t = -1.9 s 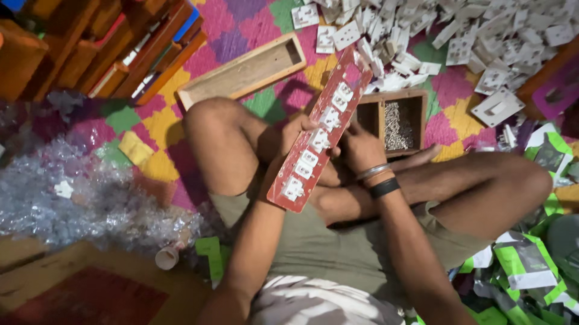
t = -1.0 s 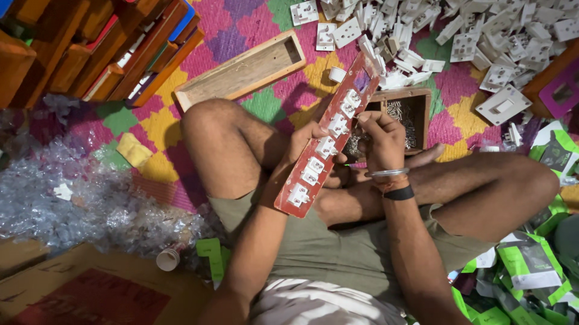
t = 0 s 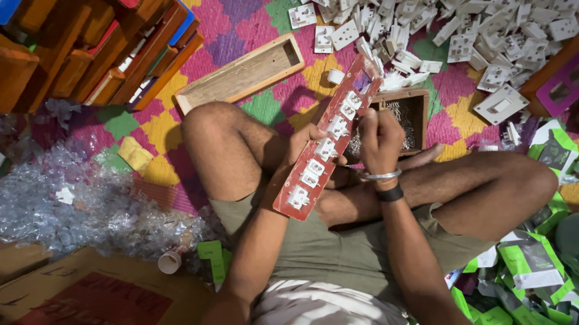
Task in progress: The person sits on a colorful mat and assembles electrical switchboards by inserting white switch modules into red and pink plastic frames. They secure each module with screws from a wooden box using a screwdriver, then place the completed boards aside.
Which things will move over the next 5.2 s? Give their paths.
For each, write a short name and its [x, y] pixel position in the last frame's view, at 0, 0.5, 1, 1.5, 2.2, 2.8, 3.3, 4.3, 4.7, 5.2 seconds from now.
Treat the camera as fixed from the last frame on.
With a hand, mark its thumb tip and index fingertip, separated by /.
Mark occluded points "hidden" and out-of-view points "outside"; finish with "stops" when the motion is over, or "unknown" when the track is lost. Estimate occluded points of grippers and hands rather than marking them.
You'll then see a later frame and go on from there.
red switchboard panel with white modules: [327, 136] [331, 138] [320, 138] [328, 138] [334, 141] [322, 135] [325, 135] [338, 148] stops
left hand: [319, 135]/[342, 141] [323, 135]/[345, 140] [311, 125]/[340, 120] [320, 130]/[344, 131] [328, 134]/[349, 141] [312, 124]/[343, 117] [317, 128]/[348, 120] [340, 149]/[359, 106] [342, 150]/[360, 107] [338, 154]/[357, 110]
right hand: [371, 109]/[368, 124] [362, 117]/[369, 124] [366, 132]/[356, 122] [361, 123]/[363, 120] [380, 108]/[372, 128] [371, 133]/[357, 136] [371, 125]/[368, 123] [378, 110]/[379, 108] [378, 111]/[378, 109] [371, 116]/[377, 114]

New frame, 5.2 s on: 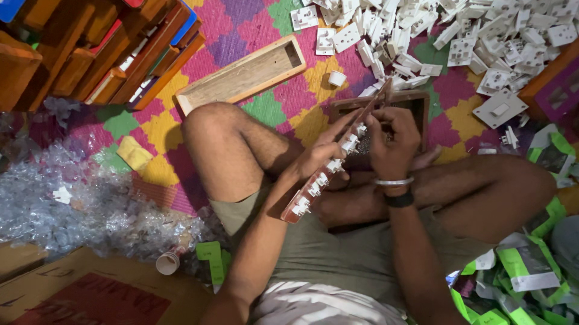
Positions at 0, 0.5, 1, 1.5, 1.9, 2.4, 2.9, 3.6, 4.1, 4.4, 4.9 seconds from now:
red switchboard panel with white modules: [337, 153] [336, 152] [338, 154] [340, 153] [339, 153] [339, 149] [334, 140] [338, 144] stops
left hand: [337, 156]/[356, 112] [340, 154]/[356, 111] [343, 154]/[357, 109] [346, 156]/[360, 110] [347, 156]/[364, 110] [343, 150]/[356, 112] [335, 141]/[339, 113] [343, 145]/[348, 117] stops
right hand: [371, 118]/[376, 116] [367, 116]/[375, 115] [375, 113]/[377, 114] [370, 119]/[375, 115] [374, 116]/[379, 109] [397, 109]/[402, 112] [364, 145]/[363, 138] [369, 123]/[369, 116] [370, 123]/[373, 119] [368, 123]/[368, 119] [366, 124]/[367, 119]

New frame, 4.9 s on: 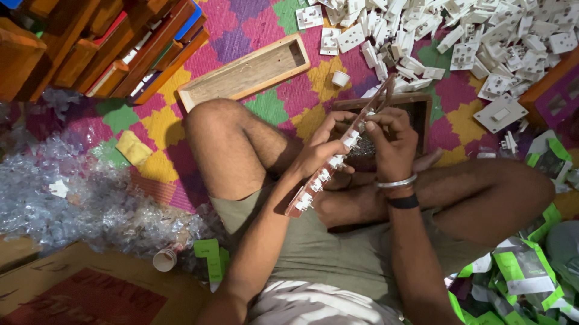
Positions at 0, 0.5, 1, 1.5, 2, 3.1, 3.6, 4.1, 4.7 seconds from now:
red switchboard panel with white modules: [340, 147] [341, 148] [341, 149] [346, 154] [334, 141] [313, 200] [316, 166] [330, 177] [307, 151]
white socket module: hidden hidden hidden hidden hidden outside [482, 86] [400, 159] [367, 119]
left hand: [345, 149]/[354, 118] [345, 150]/[354, 120] [347, 153]/[357, 121] [349, 155]/[359, 123] [324, 142]/[333, 107] [329, 203]/[334, 167] [328, 183]/[337, 125] [337, 194]/[354, 144] [317, 165]/[310, 116]
right hand: [368, 125]/[370, 120] [367, 125]/[372, 120] [377, 120]/[386, 115] [372, 124]/[390, 113] [448, 284]/[470, 275] outside [499, 93]/[495, 96] [403, 175]/[394, 182] [391, 129]/[394, 126]

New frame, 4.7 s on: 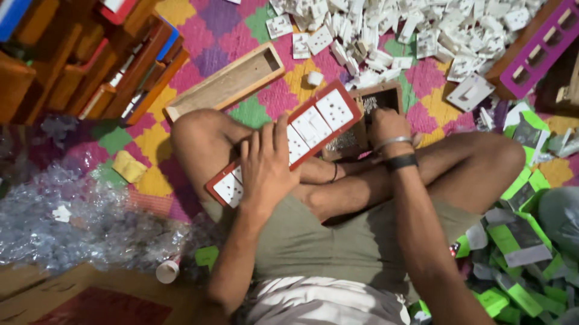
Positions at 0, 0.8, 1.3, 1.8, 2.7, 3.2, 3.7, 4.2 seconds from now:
red switchboard panel with white modules: [285, 145] [287, 145] [288, 147] [291, 146] [301, 144] [298, 147] [307, 136] [307, 137]
white socket module: [335, 108] [339, 113] [340, 114] [342, 114] [351, 113] [343, 109] stops
left hand: [297, 157]/[282, 112] [303, 159]/[291, 112] [301, 160]/[293, 113] [307, 160]/[294, 113] [328, 158]/[330, 108] [323, 153]/[301, 105] [327, 147]/[312, 99] [322, 146]/[314, 99]
right hand: [371, 120]/[374, 117] [364, 129]/[360, 123] [353, 130]/[355, 124] [355, 128]/[358, 123] [357, 124]/[368, 118] [374, 120]/[374, 110] [360, 127]/[369, 126] [351, 131]/[351, 123]

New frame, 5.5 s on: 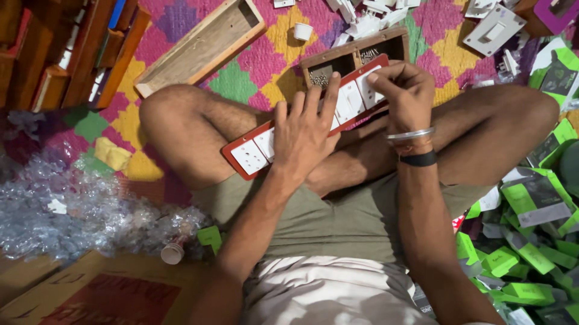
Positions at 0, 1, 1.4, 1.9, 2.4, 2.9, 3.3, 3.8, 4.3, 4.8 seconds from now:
red switchboard panel with white modules: [308, 117] [305, 102] [302, 105] [302, 117] [305, 118] [309, 132] [309, 134] [304, 139] stops
white socket module: [372, 87] [370, 70] [343, 10] [323, 55] [328, 58] [333, 70] [333, 71] [326, 71] stops
left hand: [335, 131]/[335, 71] [328, 124]/[376, 90] [320, 92]/[319, 1] [297, 102]/[336, 103] [301, 103]/[336, 110] [306, 115]/[335, 101] [307, 114]/[336, 102] [294, 116]/[338, 114] stops
right hand: [372, 77]/[378, 73] [404, 51]/[388, 57] [345, 94]/[353, 90] [336, 105]/[337, 108] [344, 95]/[345, 89] [358, 76]/[353, 75] [353, 76]/[348, 77] [341, 77]/[348, 79] [339, 81]/[347, 76] [340, 83]/[348, 76]

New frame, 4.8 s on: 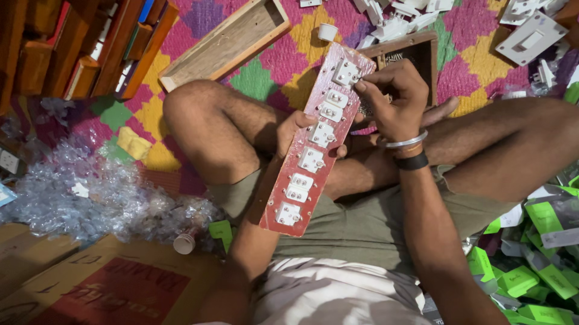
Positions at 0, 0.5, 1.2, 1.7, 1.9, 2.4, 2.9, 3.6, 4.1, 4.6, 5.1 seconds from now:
red switchboard panel with white modules: [318, 140] [314, 139] [310, 139] [298, 124] [303, 127] [310, 126] [319, 140] [321, 145] [320, 151] [327, 150] [320, 140]
white socket module: [346, 73] [342, 70] [332, 68] [310, 50] [317, 54] [329, 58] [358, 79] [357, 89] [362, 89] [368, 89] [354, 70]
left hand: [310, 117]/[357, 116] [310, 115]/[352, 123] [303, 107]/[342, 107] [284, 98]/[320, 82] [293, 99]/[329, 87] [307, 103]/[335, 90] [330, 128]/[341, 81] [334, 134]/[348, 79] [335, 137]/[348, 79] [344, 140]/[356, 84] [346, 111]/[344, 57]
right hand: [358, 84]/[367, 77] [353, 97]/[371, 53] [360, 99]/[362, 76] [368, 87]/[372, 85] [361, 101]/[364, 104] [353, 103]/[356, 103] [374, 77]/[374, 71] [367, 83]/[372, 78] [362, 86]/[365, 81] [378, 78]/[388, 73] [404, 55]/[402, 56]

